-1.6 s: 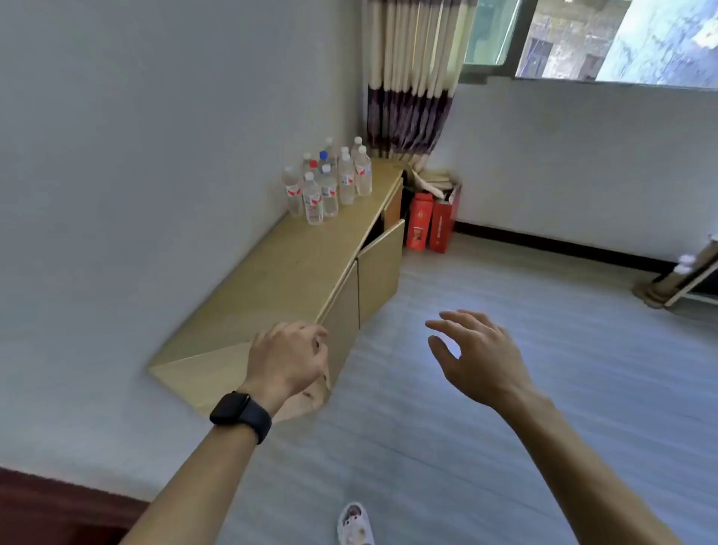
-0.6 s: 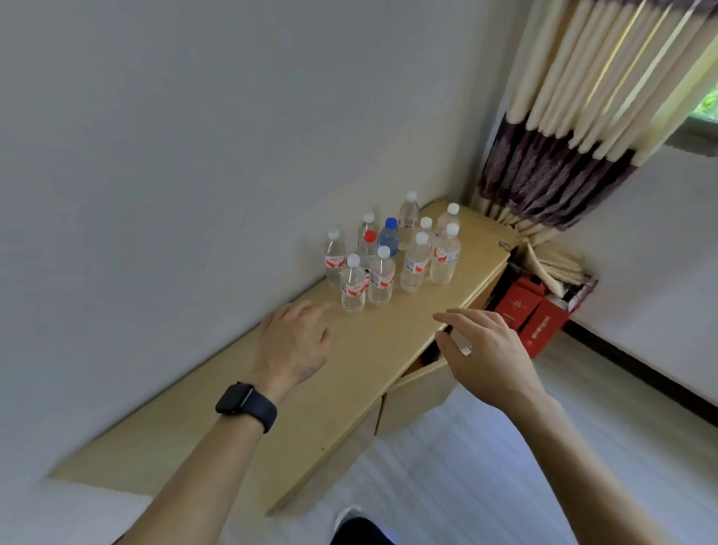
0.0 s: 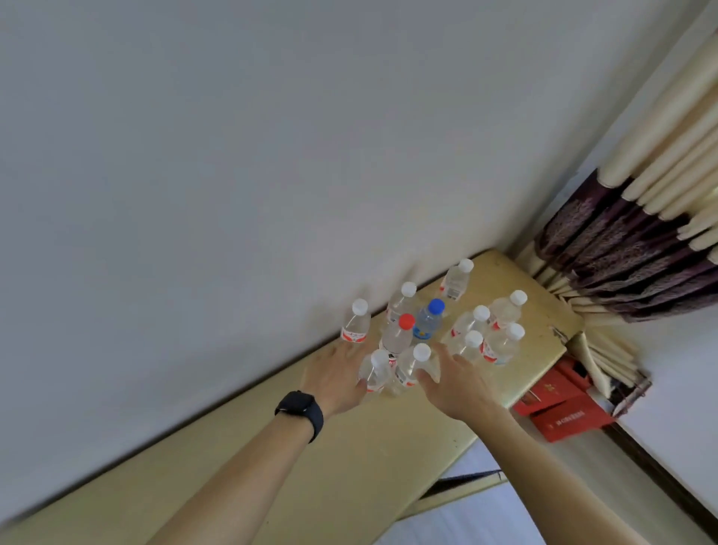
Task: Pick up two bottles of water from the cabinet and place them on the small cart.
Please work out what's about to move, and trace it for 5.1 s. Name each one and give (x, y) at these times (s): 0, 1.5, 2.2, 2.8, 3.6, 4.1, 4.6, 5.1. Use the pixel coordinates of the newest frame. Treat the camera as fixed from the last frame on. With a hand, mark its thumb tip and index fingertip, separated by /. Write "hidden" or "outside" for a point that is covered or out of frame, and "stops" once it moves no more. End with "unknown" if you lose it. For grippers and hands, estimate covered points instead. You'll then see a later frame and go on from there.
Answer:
clear water bottle with white cap and red label: (376, 372) outside outside hidden hidden hidden hidden hidden
clear water bottle with white cap and red label: (411, 366) outside hidden hidden hidden hidden hidden hidden
left hand: (360, 378)/(372, 346) outside unknown
right hand: (419, 369)/(433, 342) outside unknown

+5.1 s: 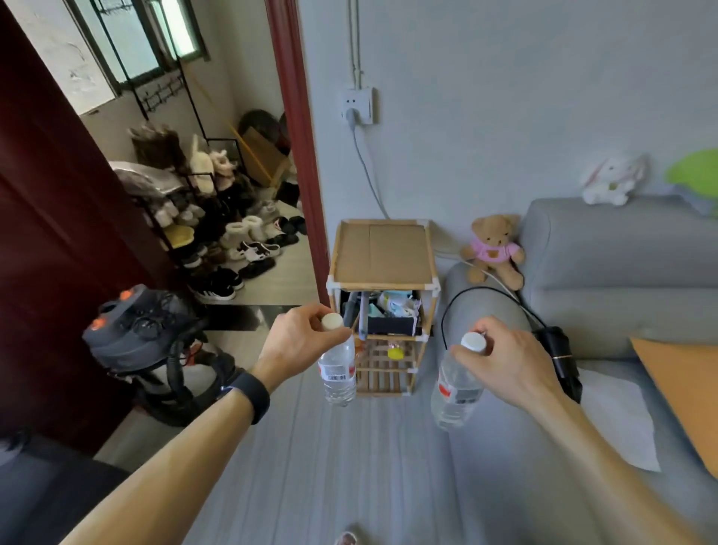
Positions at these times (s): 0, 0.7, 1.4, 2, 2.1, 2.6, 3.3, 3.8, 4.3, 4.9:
clear water bottle with white cap and red label: (337, 363) (343, 248) (354, 217) (355, 215) (355, 215) (354, 218) stops
clear water bottle with white cap and red label: (460, 383) (420, 274) (396, 246) (380, 233) (378, 232) stops
left hand: (349, 329)/(337, 324) (355, 205)/(349, 200) (362, 179)/(359, 177) (360, 178)/(356, 178) (361, 177)/(356, 178) (359, 182)/(352, 182) (359, 192)/(358, 185) stops
right hand: (453, 346)/(475, 346) (407, 214)/(420, 212) (383, 184)/(393, 184) (369, 178)/(376, 178) (369, 179)/(374, 178) (366, 179)/(376, 179) (367, 182)/(374, 183) (365, 181)/(372, 184) stops

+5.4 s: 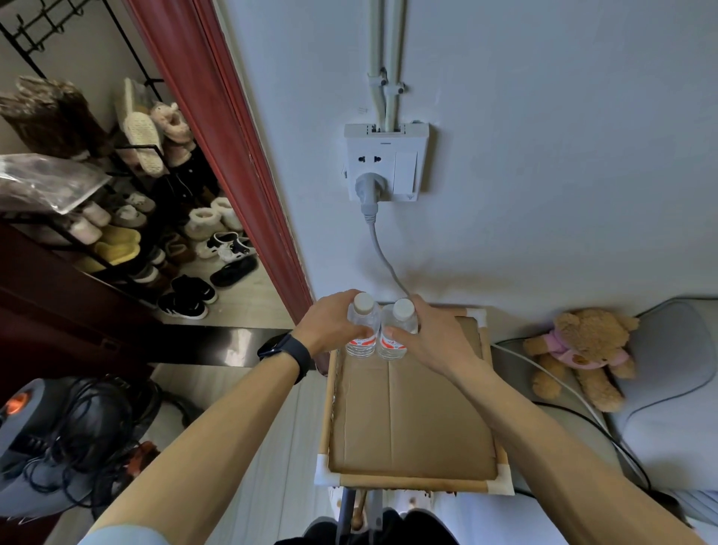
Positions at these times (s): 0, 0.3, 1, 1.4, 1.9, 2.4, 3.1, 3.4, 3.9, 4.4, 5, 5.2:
left hand: (370, 328)/(369, 299) (370, 328)/(366, 288) (359, 327)/(341, 291) (338, 401)/(317, 370) outside unknown
right hand: (387, 327)/(398, 310) (386, 322)/(393, 303) (390, 328)/(400, 295) (410, 365)/(410, 337) outside unknown

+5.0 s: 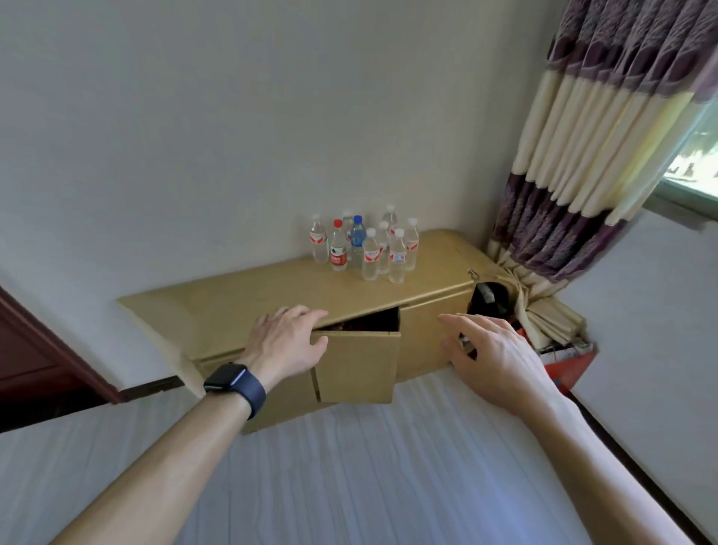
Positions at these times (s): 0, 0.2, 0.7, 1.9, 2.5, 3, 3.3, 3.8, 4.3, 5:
clear water bottle with white cap and red label: (370, 255) (370, 255) (370, 255) (371, 258) (458, 329) (636, 492) outside outside hidden hidden
clear water bottle with white cap and red label: (397, 256) (397, 256) (397, 256) (397, 264) (486, 374) outside outside outside hidden hidden
left hand: (327, 332)/(326, 307) (342, 295)/(341, 277) (354, 240)/(354, 231) (375, 244)/(375, 239) (472, 311)/(470, 300) (690, 493)/(703, 478) outside outside unknown
right hand: (448, 337)/(442, 313) (434, 296)/(431, 280) (413, 235)/(412, 231) (398, 235)/(406, 240) (499, 339)/(504, 350) outside outside unknown

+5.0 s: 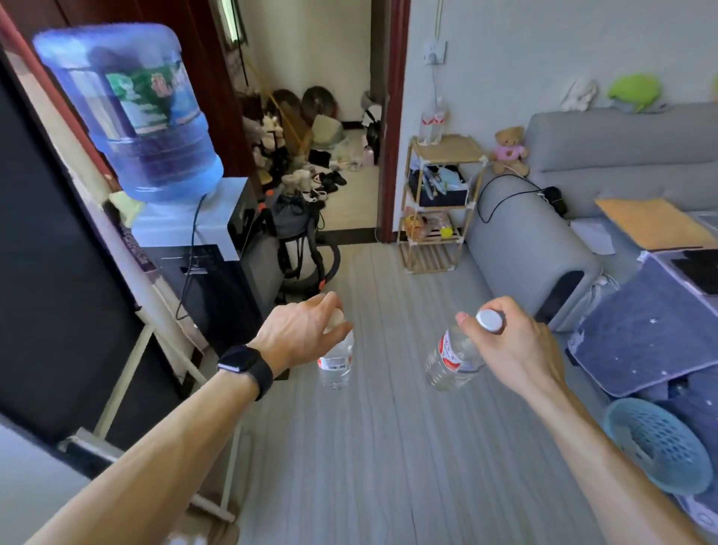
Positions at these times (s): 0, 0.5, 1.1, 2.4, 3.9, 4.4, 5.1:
clear water bottle with white cap and red label: (334, 353) (407, 217) (403, 151) (445, 99) (460, 94) stops
clear water bottle with white cap and red label: (460, 352) (477, 229) (461, 167) (472, 105) (467, 105) stops
left hand: (351, 321)/(334, 311) (402, 208)/(389, 207) (406, 151)/(398, 153) (451, 101)/(444, 102) (461, 95)/(457, 98) (460, 98)/(453, 99) (456, 99)/(453, 97)
right hand: (462, 311)/(484, 319) (471, 204)/(486, 211) (458, 147)/(468, 153) (472, 93)/(477, 98) (465, 97)/(467, 100) stops

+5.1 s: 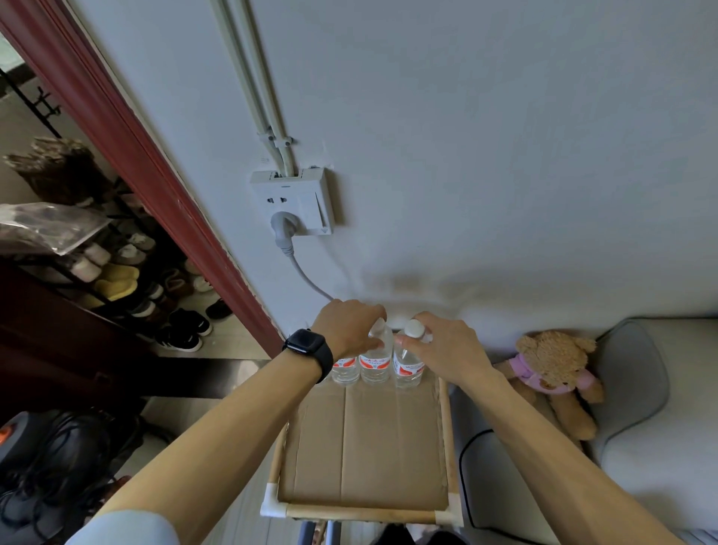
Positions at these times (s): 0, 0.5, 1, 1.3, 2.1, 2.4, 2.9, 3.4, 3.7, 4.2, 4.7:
left hand: (386, 334)/(384, 311) (386, 331)/(382, 309) (387, 331)/(386, 301) (384, 329)/(386, 311) (324, 322)/(325, 302) (185, 490)/(185, 468) unknown
right hand: (400, 332)/(412, 327) (400, 329)/(412, 325) (400, 336)/(412, 324) (399, 332)/(411, 326) (413, 339)/(408, 314) (290, 432)/(276, 420) unknown

